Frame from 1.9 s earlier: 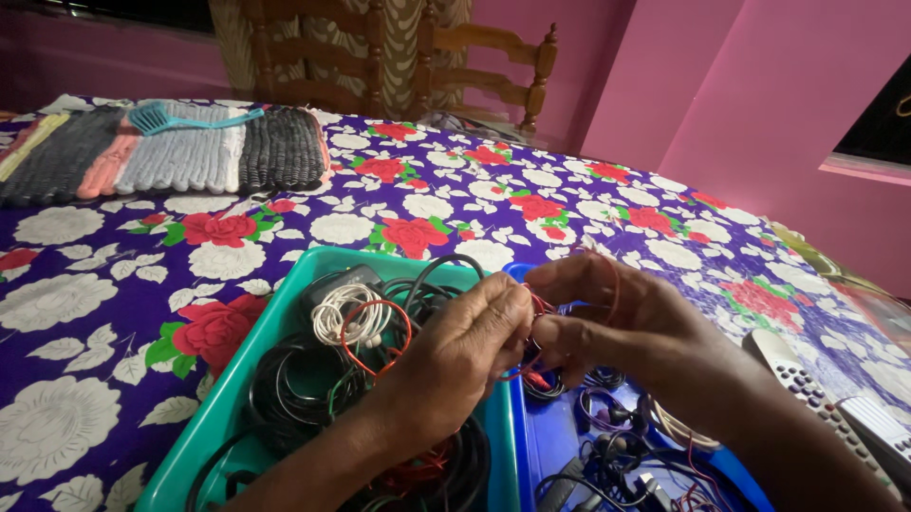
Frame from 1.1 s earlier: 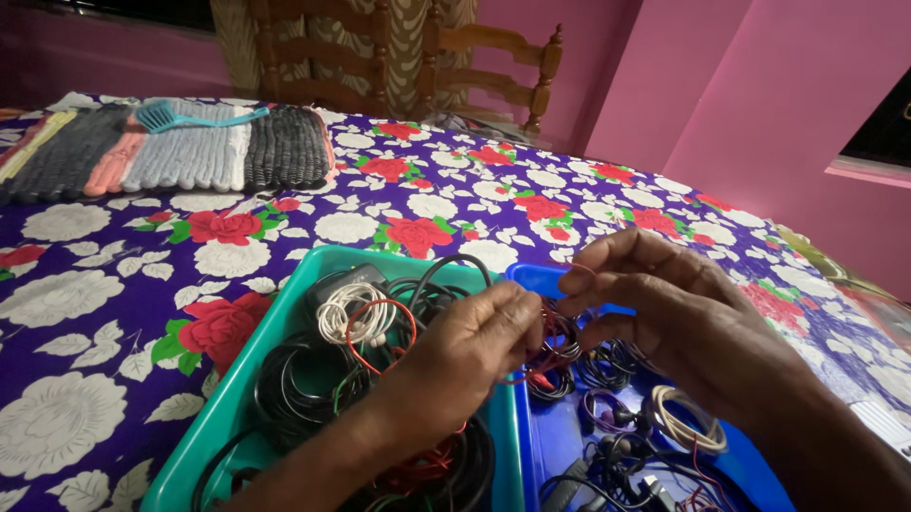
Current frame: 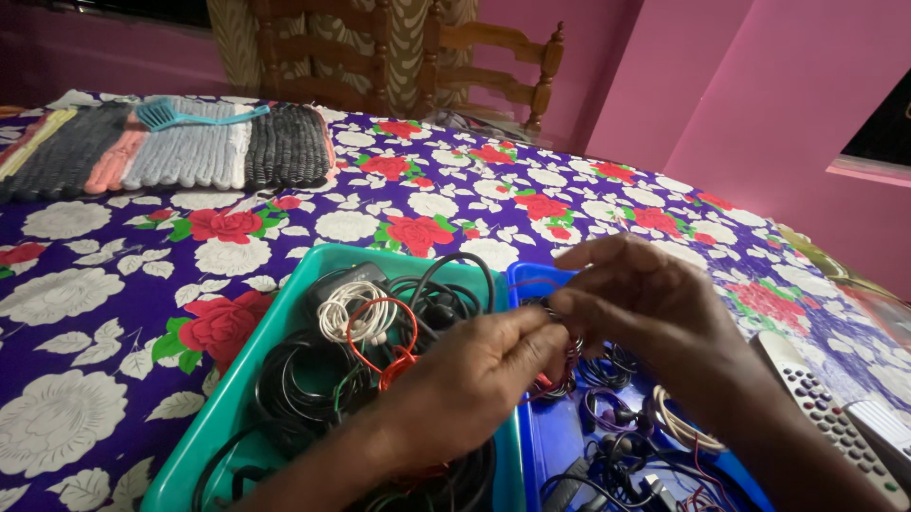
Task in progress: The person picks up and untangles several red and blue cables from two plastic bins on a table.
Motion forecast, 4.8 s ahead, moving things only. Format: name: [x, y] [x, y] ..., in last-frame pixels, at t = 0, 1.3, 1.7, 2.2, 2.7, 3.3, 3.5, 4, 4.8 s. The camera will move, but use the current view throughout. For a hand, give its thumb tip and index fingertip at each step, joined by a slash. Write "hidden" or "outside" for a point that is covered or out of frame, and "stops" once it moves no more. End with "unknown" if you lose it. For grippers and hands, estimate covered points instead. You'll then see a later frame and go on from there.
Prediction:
thin red cable: [558, 353] [519, 289] [494, 251] [514, 274] [528, 313] [500, 259] [492, 257] [493, 265] [525, 296]
left hand: [558, 333]/[553, 373] [493, 260]/[519, 305] [450, 232]/[477, 249] [481, 251]/[515, 262] [503, 259]/[485, 311] [444, 235]/[451, 273] [443, 229]/[461, 255] [449, 239]/[474, 263] [519, 298]/[550, 324]
right hand: [573, 303]/[558, 273] [620, 242]/[582, 247] [583, 286]/[554, 288] [579, 270]/[538, 276] [546, 329]/[530, 322] [655, 277]/[617, 284] [621, 327]/[591, 322] [654, 239]/[617, 240] [533, 357]/[515, 345]

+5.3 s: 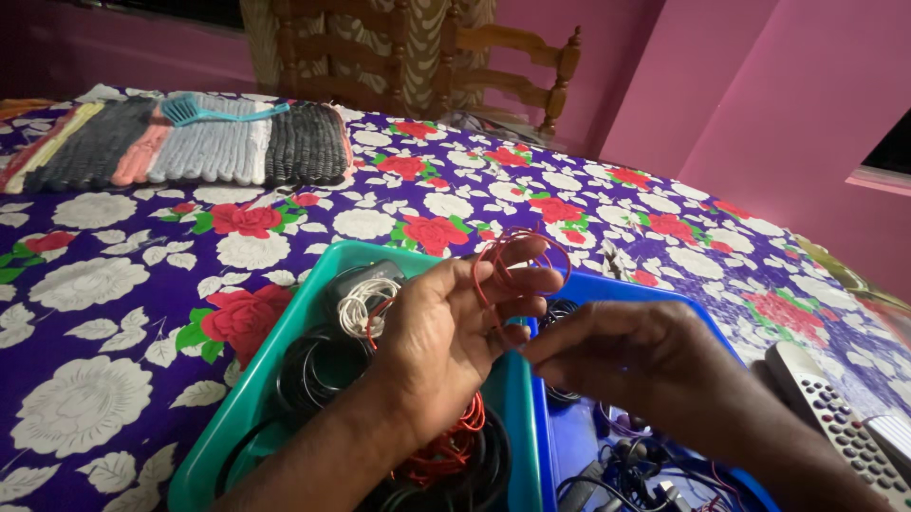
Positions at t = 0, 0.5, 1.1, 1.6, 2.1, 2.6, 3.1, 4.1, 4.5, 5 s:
thin red cable: [521, 273] [533, 291] [553, 321] [561, 347] [550, 325] [558, 328] [562, 328] [546, 294] [552, 303] [560, 305]
left hand: [477, 265]/[533, 255] [497, 260]/[513, 290] [533, 281]/[556, 321] [553, 288]/[566, 355] [602, 345]/[605, 344] [584, 332]/[582, 355] [573, 320]/[584, 323] [543, 278]/[558, 303] [564, 296]/[568, 304] [530, 268]/[537, 317]
right hand: [559, 380]/[538, 368] [601, 313]/[587, 303] [592, 320]/[579, 303] [590, 308]/[588, 299] [596, 309]/[594, 297] [621, 309]/[603, 287] [588, 360]/[561, 314] [575, 341]/[572, 338] [594, 329]/[593, 312] [594, 314]/[588, 294]

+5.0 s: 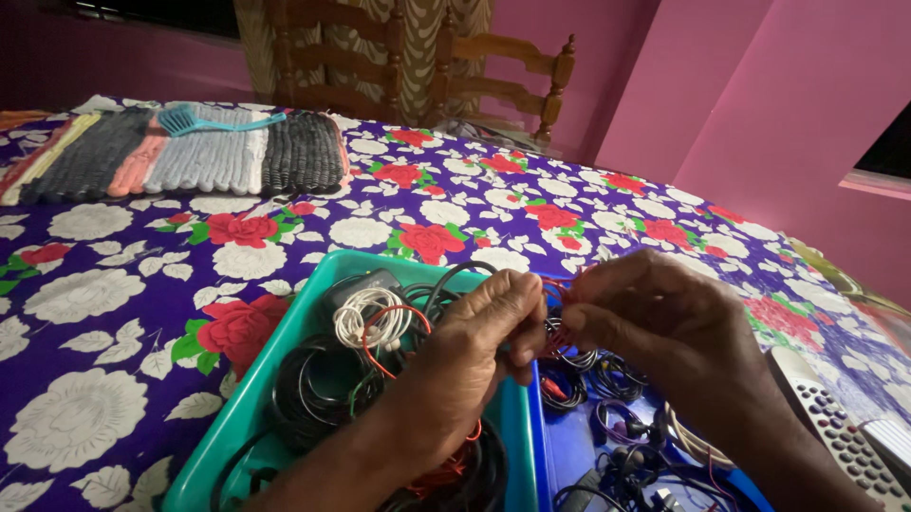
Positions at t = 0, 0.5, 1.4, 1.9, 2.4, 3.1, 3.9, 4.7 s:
thin red cable: [555, 313] [554, 310] [565, 324] [559, 316] [559, 314] [535, 306] [522, 309] [512, 297]
left hand: [524, 277]/[532, 325] [527, 279]/[544, 327] [532, 281]/[561, 332] [521, 268]/[552, 320] [527, 267]/[555, 324] [572, 339]/[551, 309] [495, 267]/[511, 320] [538, 316]/[547, 324]
right hand: [589, 322]/[583, 301] [585, 325]/[563, 308] [595, 314]/[562, 322] [591, 308]/[577, 312] [600, 302]/[561, 279] [582, 310]/[583, 305] [584, 320]/[594, 324] [585, 355]/[586, 312]

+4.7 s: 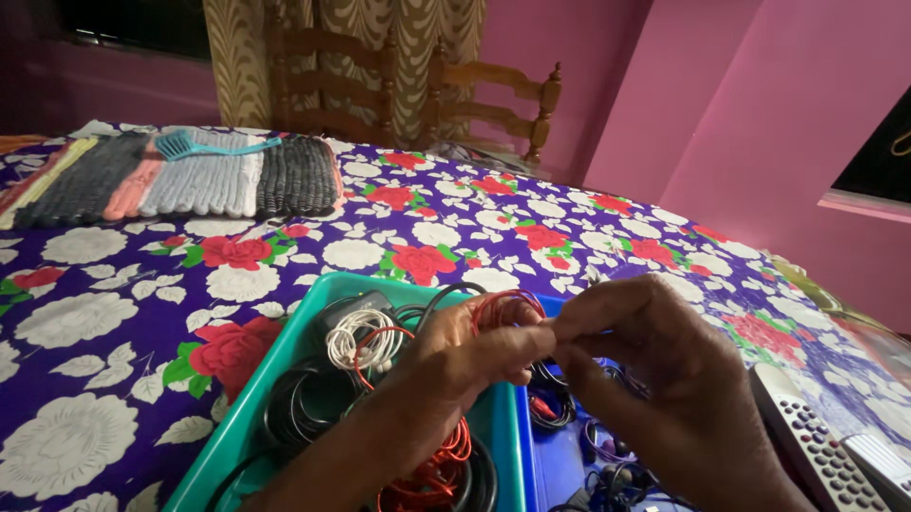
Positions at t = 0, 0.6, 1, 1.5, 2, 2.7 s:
thin red cable: [507, 316] [536, 324] [561, 314] [549, 362] [553, 345] [563, 364]
left hand: [532, 334]/[540, 342] [542, 334]/[561, 330] [574, 321]/[569, 310] [557, 352]/[537, 344] [562, 360]/[559, 341] [578, 359]/[567, 354]
right hand: [577, 372]/[577, 330] [583, 340]/[569, 325] [601, 330]/[591, 304] [581, 395]/[587, 363] [582, 376]/[580, 354] [588, 379]/[555, 344]

